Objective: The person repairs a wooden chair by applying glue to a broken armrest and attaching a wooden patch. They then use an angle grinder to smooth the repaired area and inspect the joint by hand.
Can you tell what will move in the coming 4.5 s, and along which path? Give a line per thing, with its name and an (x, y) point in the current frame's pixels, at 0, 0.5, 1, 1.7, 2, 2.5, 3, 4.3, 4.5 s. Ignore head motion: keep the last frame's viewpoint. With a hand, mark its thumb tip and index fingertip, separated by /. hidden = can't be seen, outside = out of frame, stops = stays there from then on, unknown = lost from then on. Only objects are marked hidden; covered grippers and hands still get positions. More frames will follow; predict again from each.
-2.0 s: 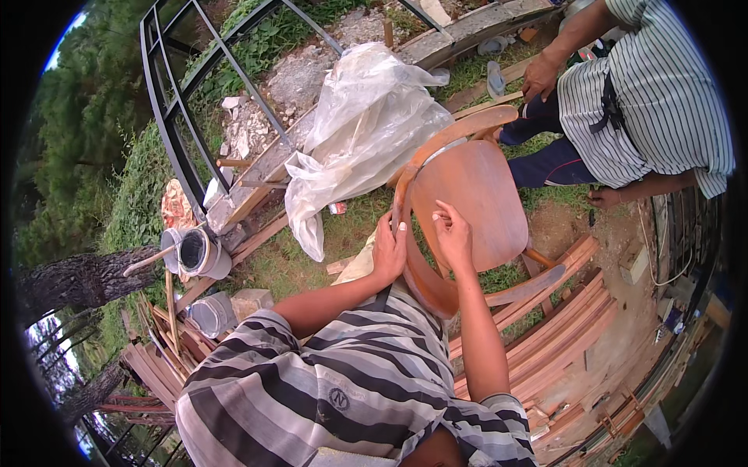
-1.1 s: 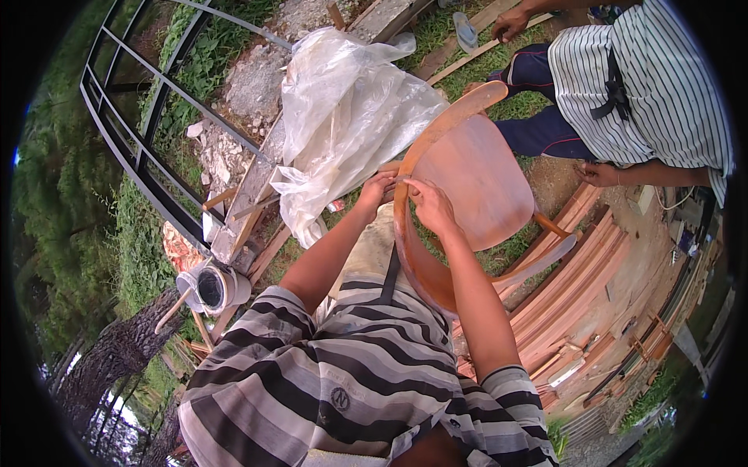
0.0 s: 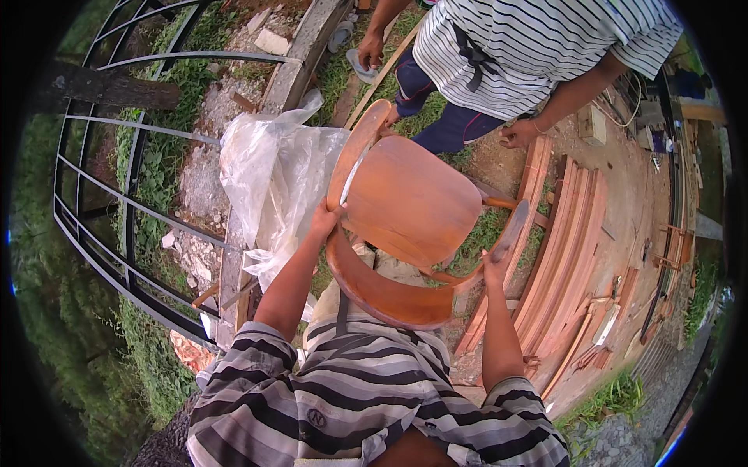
wooden armchair: (409, 216) (419, 220) (459, 239) (516, 257) (535, 236) (531, 199) (513, 200) (516, 153) (516, 145)
left hand: (345, 205)/(338, 202) (333, 210)/(332, 205) (412, 180)/(410, 191) (524, 187)/(513, 195) (545, 165)/(534, 172) (553, 141)/(543, 147) (514, 135)/(508, 141) (504, 131)/(506, 131) (508, 126)/(512, 123)
right hand: (487, 255)/(513, 247) (478, 265)/(495, 261) (513, 296)/(520, 295) (518, 331)/(519, 334) (527, 323)/(525, 325) (511, 288)/(505, 297) (488, 284)/(479, 304) (562, 130)/(561, 148) (559, 125)/(561, 142)

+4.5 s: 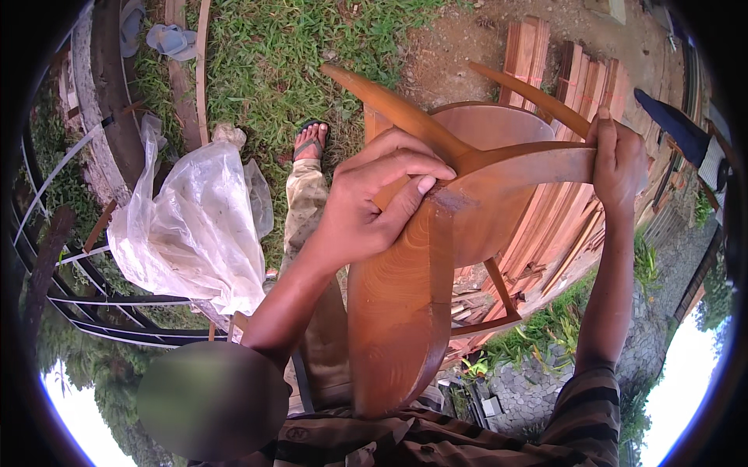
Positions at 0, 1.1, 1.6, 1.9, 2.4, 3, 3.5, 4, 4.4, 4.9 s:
wooden armchair: (462, 222) (453, 216) (450, 217) (445, 216) (451, 215) (453, 211) (440, 209) (436, 210) (436, 213) (441, 209)
left hand: (434, 182)/(446, 172) (408, 168)/(429, 160) (412, 173)/(417, 153) (417, 184)/(431, 163) (413, 167)/(427, 162) (407, 183)/(402, 168) (405, 165)/(392, 157) (399, 142)/(386, 139) (386, 132)/(379, 130) (377, 124)/(388, 121)
right hand: (604, 108)/(595, 139) (590, 94)/(592, 114) (592, 97)/(591, 108) (592, 95)/(591, 100) (587, 90)/(590, 110) (590, 93)/(590, 101) (591, 100)/(594, 112) (595, 96)/(598, 117) (596, 96)/(602, 123) (600, 98)/(601, 126)

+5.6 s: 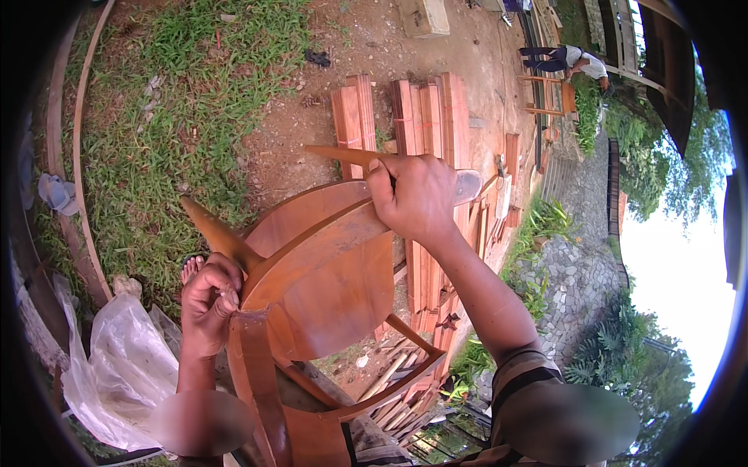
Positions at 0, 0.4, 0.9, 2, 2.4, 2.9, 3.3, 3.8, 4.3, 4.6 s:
wooden armchair: (318, 292) (322, 292) (302, 311) (310, 322) (310, 323) (312, 325) (314, 323) (315, 323) (317, 323) (312, 320)
left hand: (239, 304)/(230, 298) (239, 299)/(225, 297) (187, 271)/(193, 277) (256, 301)/(252, 302) (253, 298)/(243, 299) (251, 303)/(256, 299) (257, 289)/(275, 311) (252, 296)/(279, 310) (266, 289)/(294, 309) (237, 265)/(262, 295)
right hand: (378, 164)/(385, 177) (380, 163)/(386, 177) (391, 157)/(403, 183) (400, 153)/(413, 183) stops

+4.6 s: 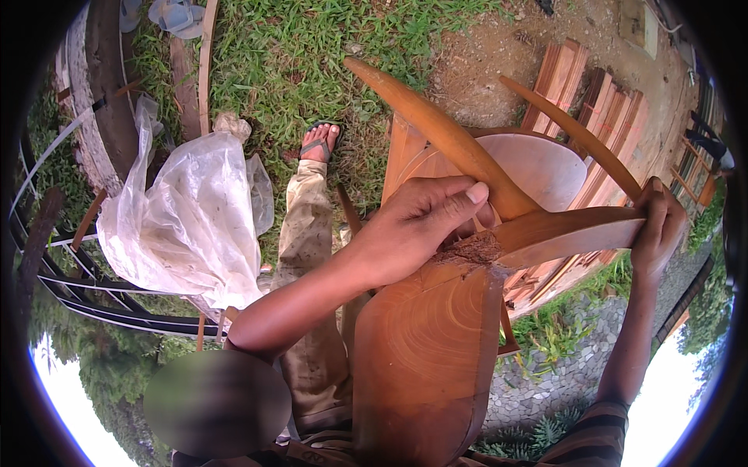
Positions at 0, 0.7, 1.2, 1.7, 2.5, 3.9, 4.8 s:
wooden armchair: (473, 269) (478, 277) (473, 278) (533, 286) (491, 268) (486, 259) (486, 251)
left hand: (485, 183)/(476, 229) (464, 286)/(498, 245) (440, 292)/(469, 252) (441, 276)/(459, 218) (435, 179)/(434, 145) (433, 177)/(429, 151) (469, 184)/(446, 174)
right hand: (660, 180)/(644, 210) (660, 182)/(645, 211) (660, 181)/(645, 210) (635, 174)/(625, 189) (408, 312)/(437, 286) (389, 331)/(393, 319) (393, 336)/(396, 325)

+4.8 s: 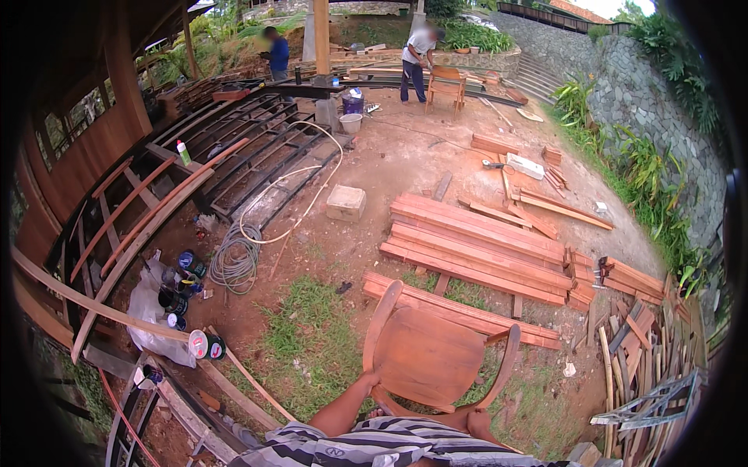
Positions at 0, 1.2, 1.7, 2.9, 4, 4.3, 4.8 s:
left hand: (384, 367)/(386, 372) (385, 373)/(383, 372) (412, 389)/(405, 389) (414, 385)/(410, 386) (370, 366)/(371, 371) (370, 362)/(370, 371) (349, 358)/(367, 372)
right hand: (473, 412)/(477, 408) (481, 412)/(487, 410) (480, 411)/(485, 408) (486, 404)/(491, 410) (481, 401)/(474, 401) (486, 402)/(470, 402) (485, 407)/(471, 412)

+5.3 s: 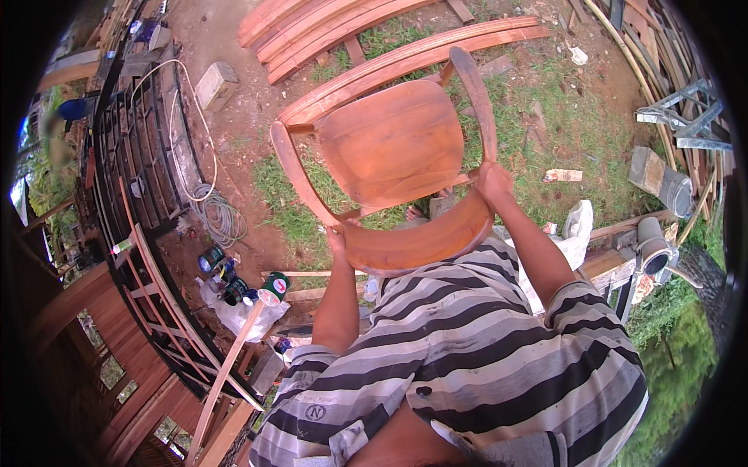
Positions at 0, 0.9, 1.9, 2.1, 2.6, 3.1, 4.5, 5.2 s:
left hand: (325, 224)/(348, 221) (325, 225)/(349, 220) (328, 221)/(351, 217) (331, 220)/(354, 215) (332, 217)/(349, 211) (332, 214)/(352, 209) (347, 224)/(354, 221) (343, 226)/(352, 222)
right hand: (481, 176)/(485, 175) (480, 179)/(487, 177) (486, 183)/(488, 184) (490, 182)/(491, 184) (487, 176)/(492, 178) (488, 175)/(493, 175) (490, 178)/(494, 178) (496, 179)/(495, 171)

